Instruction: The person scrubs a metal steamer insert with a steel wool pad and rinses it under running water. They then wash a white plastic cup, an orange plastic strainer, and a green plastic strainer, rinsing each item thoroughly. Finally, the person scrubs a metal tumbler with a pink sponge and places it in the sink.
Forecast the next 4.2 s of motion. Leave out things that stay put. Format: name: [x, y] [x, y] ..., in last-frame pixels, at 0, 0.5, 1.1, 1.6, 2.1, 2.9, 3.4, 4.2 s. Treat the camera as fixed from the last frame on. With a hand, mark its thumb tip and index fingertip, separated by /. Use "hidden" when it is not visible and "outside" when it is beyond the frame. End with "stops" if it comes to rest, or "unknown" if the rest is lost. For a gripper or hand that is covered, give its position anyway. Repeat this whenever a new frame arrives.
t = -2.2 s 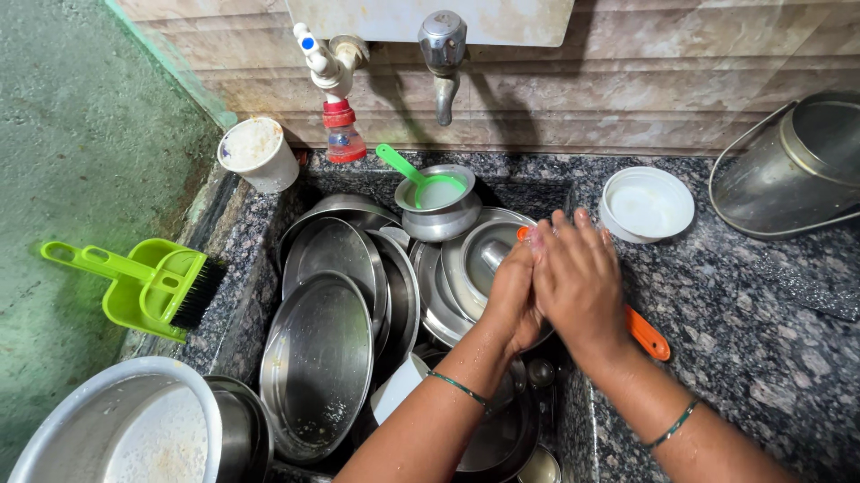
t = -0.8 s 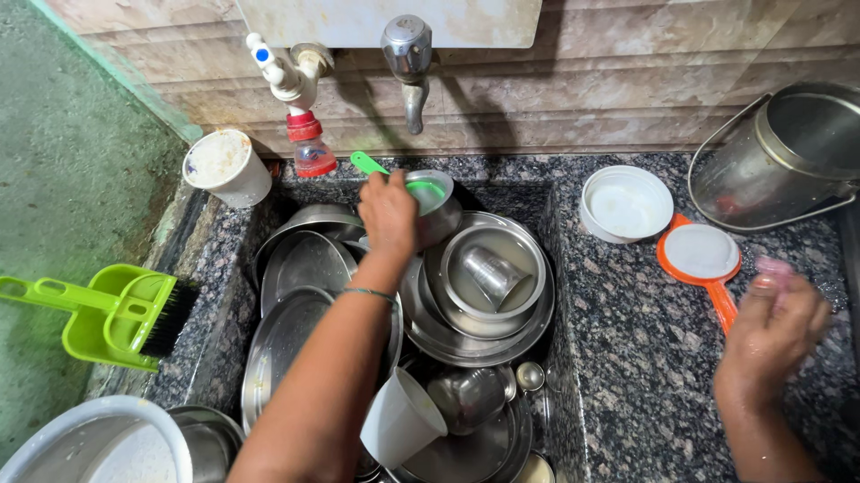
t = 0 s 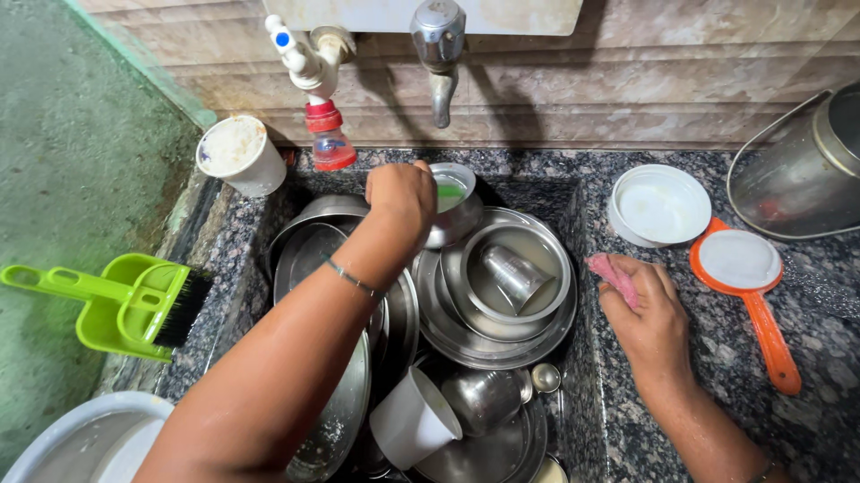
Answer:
green plastic strainer: [445, 192] [551, 241] [540, 314] [552, 326] [556, 328] [567, 282] [575, 299] [580, 319]
pink scrubbing pad: [613, 276] [609, 201] [524, 279] [533, 287] [536, 299] [572, 260] [570, 221] hidden
left hand: [419, 188]/[412, 176] [546, 285]/[539, 227] [483, 230]/[528, 223] [515, 242]/[560, 257] [524, 246]/[560, 243] [528, 236]/[548, 233] [527, 250]/[549, 252] [522, 244]/[555, 252]
right hand: [605, 286]/[613, 260] [606, 208]/[624, 198] [535, 289]/[520, 271] [537, 290]/[532, 277] [532, 298]/[532, 290] [581, 277]/[570, 236] [587, 207]/[581, 228] [544, 254]/[541, 240]

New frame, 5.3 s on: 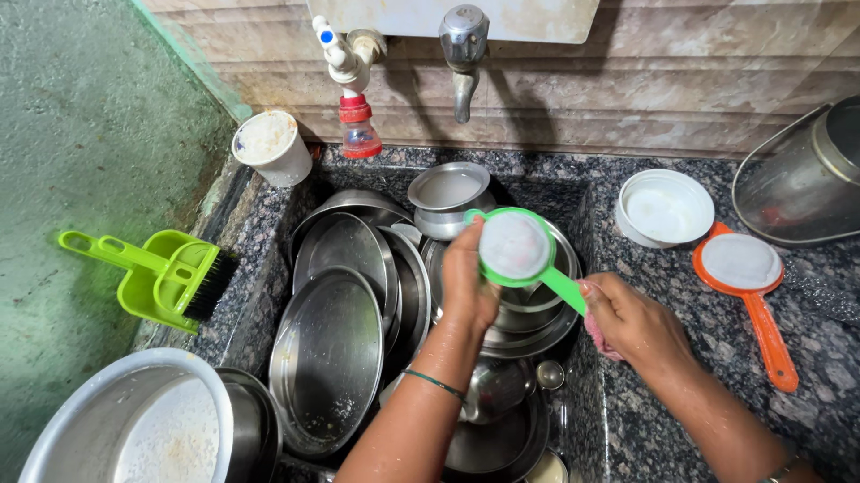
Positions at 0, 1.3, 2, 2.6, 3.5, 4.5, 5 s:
green plastic strainer: [529, 259] [437, 304] [207, 202] [95, 129] [541, 315] [609, 331] [600, 317]
pink scrubbing pad: [599, 335] [692, 331] stops
shallow white plastic cup: [664, 209] [664, 209] [664, 209] [664, 209] [664, 209] [664, 209] [724, 165]
large aluminium pot: [132, 427] [132, 427] [193, 463] [229, 423] [652, 267] [658, 227] [647, 205]
left hand: [479, 221]/[498, 221] [369, 292]/[389, 283] [129, 181]/[159, 170] outside/[18, 88] [525, 234]/[529, 236] [611, 259]/[611, 278] [582, 237]/[589, 259]
right hand: [584, 291]/[582, 290] [533, 280]/[519, 265] [222, 414]/[271, 368] [313, 383]/[322, 347] [706, 301]/[701, 280] [726, 221]/[717, 191] [725, 204]/[726, 187]

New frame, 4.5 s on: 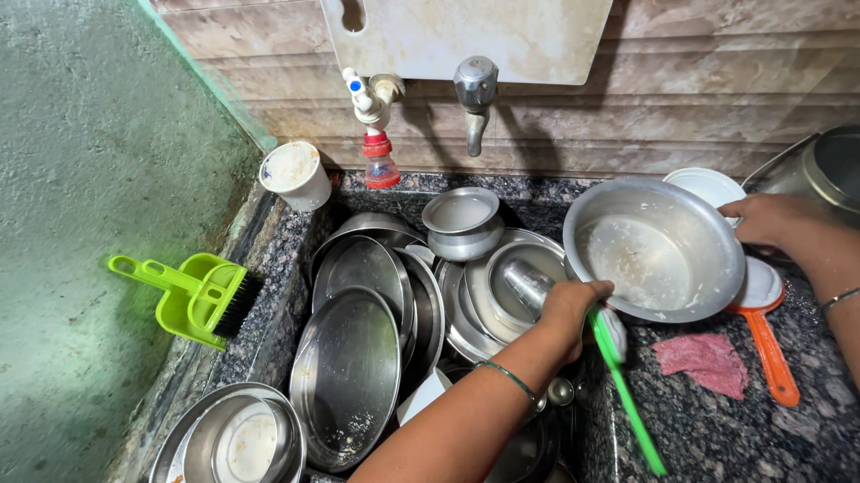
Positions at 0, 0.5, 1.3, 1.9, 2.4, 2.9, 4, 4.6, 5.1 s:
green plastic strainer: [610, 352] [600, 338] [610, 332] [400, 324] [351, 307] [418, 303] [418, 266] [418, 240] [414, 251]
shallow white plastic cup: [704, 189] [713, 193] [777, 294] hidden hidden hidden hidden hidden hidden
large aluminium pot: [653, 251] [639, 232] [634, 210] [597, 209] stops
small round aluminium pot: [462, 223] [462, 223] [462, 223] [452, 218] [438, 240] [584, 205] hidden [617, 208] [617, 208]
left hand: [609, 282]/[610, 300] [581, 261]/[588, 281] [599, 273]/[604, 275] [353, 305]/[329, 290] [315, 298]/[320, 301] [352, 283]/[366, 276] [371, 236]/[384, 233] [373, 219]/[390, 216] [393, 226]/[407, 221]
right hand: [721, 244]/[712, 215] [720, 227]/[720, 211] [753, 332]/[761, 303] [454, 232]/[460, 222] [477, 213]/[465, 223] [628, 166]/[619, 176] [374, 107]/[383, 102] [433, 160]/[425, 158] [397, 212]/[384, 212]

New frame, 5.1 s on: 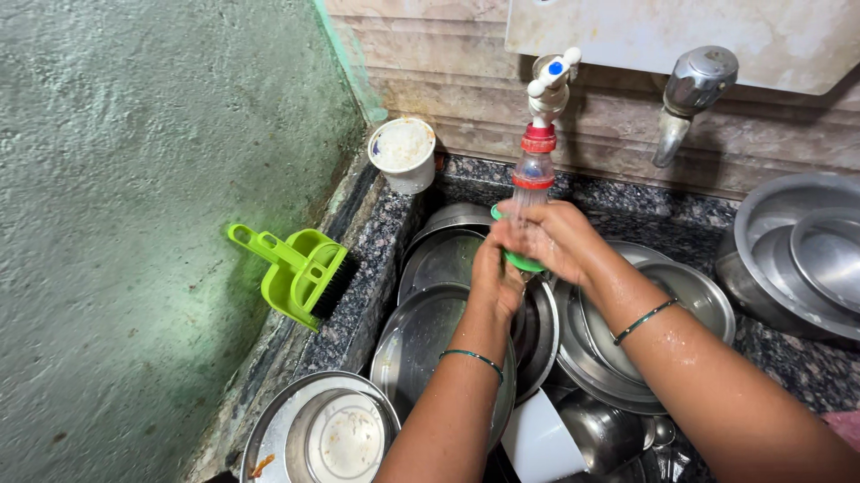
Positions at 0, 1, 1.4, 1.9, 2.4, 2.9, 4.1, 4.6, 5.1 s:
green plastic strainer: [524, 258] [560, 258] [552, 253] [548, 251] [526, 248] [553, 255] [501, 245] [790, 336] outside
left hand: [505, 226]/[519, 222] [494, 208]/[515, 206] [502, 212]/[523, 216] [500, 221]/[517, 214] [475, 203]/[500, 205] [500, 211]/[517, 216] [454, 200]/[462, 209] [609, 243]/[621, 252] outside
right hand: [522, 214]/[504, 212] [518, 277]/[495, 243] [568, 233]/[556, 240] [490, 229]/[487, 211] [531, 235]/[525, 229] [586, 285]/[579, 255] [545, 266]/[541, 247] outside unknown

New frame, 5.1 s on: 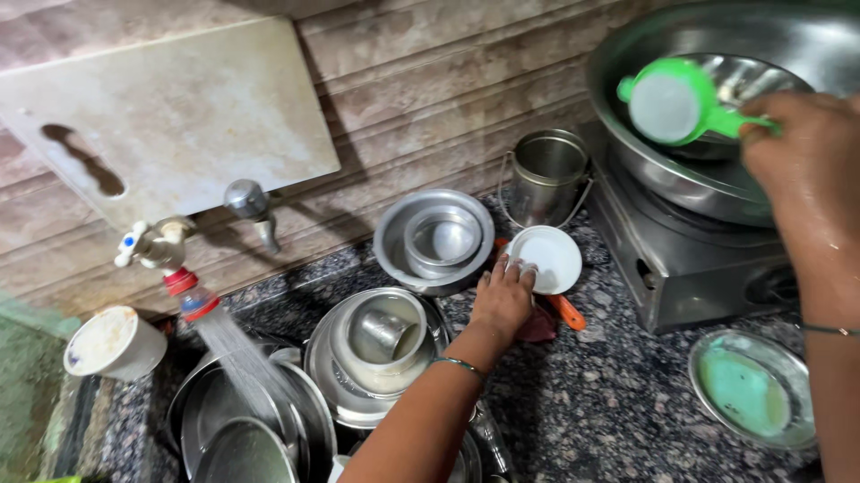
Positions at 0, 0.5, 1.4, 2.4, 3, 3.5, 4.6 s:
shallow white plastic cup: [543, 259] [538, 255] [275, 355] [270, 335] [283, 329] [305, 316] [258, 346]
left hand: [523, 286]/[529, 268] [546, 288]/[545, 285] [216, 374]/[239, 351] [225, 351]/[228, 339] [238, 335]/[246, 325] [283, 318]/[277, 330] [204, 357]/[212, 344]
right hand: [751, 127]/[751, 109] [629, 167]/[639, 170] [291, 340]/[285, 337] [263, 387]/[240, 350] [261, 392]/[243, 369] [300, 362]/[293, 353] [280, 327]/[265, 335]

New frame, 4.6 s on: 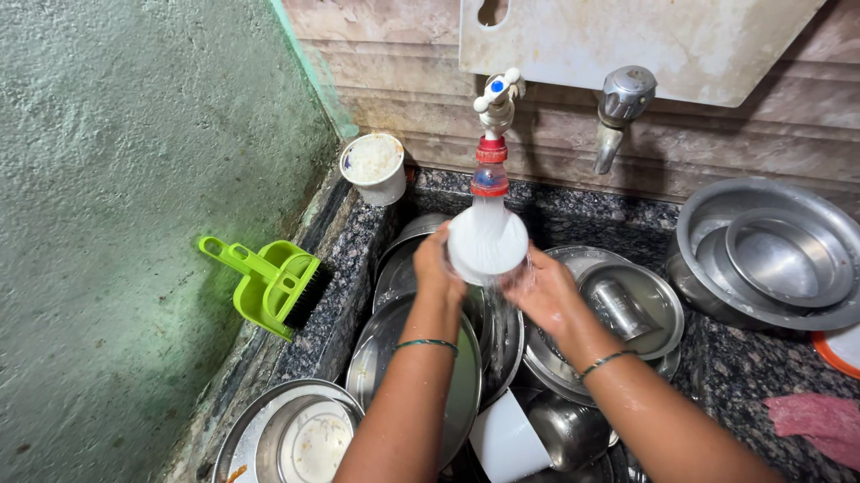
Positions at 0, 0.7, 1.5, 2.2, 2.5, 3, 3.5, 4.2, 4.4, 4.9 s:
orange plastic strainer: [841, 352] [841, 352] [841, 352] [841, 352] [841, 352] outside [669, 301] [488, 268] [498, 271] [492, 252]
shallow white plastic cup: [486, 244] [498, 250] [680, 312] outside outside outside hidden hidden hidden hidden
left hand: [445, 227]/[454, 218] [462, 224]/[483, 224] [668, 258]/[638, 261] outside outside [752, 371]/[749, 376] [564, 277]/[573, 289] [447, 231]/[471, 229] [454, 228]/[474, 223] [452, 222]/[470, 216]
right hand: [527, 244]/[508, 242] [523, 303]/[504, 285] [783, 325]/[752, 298] outside outside outside [715, 353]/[721, 333] [520, 297]/[511, 283] [532, 280]/[530, 258] [468, 222]/[472, 218]

